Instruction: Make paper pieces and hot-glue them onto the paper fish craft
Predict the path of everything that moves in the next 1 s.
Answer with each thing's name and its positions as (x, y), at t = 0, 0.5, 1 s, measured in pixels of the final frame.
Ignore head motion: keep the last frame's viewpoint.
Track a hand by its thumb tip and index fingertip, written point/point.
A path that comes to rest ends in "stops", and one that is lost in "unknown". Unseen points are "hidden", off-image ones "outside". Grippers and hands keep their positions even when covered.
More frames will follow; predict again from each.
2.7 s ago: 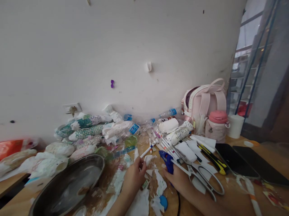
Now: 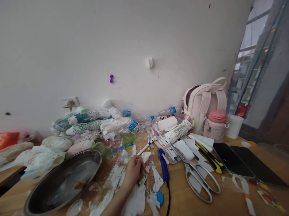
left hand: (142, 156)/(142, 161) (154, 175)/(157, 177) (162, 187)/(167, 186)

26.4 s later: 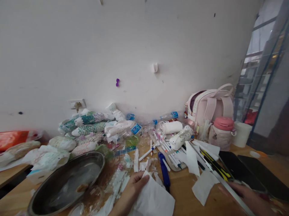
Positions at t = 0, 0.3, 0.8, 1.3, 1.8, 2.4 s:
white tissue paper sheet: (154, 198) (155, 198) (156, 200) (157, 197) (168, 193) (166, 194)
small white paper piece: (146, 174) (146, 174) (148, 177) (149, 173) (149, 168) hidden
left hand: (149, 175)/(148, 184) (150, 175)/(148, 185) (150, 180)/(150, 191) (151, 177)/(153, 188) (152, 176)/(150, 185) unknown

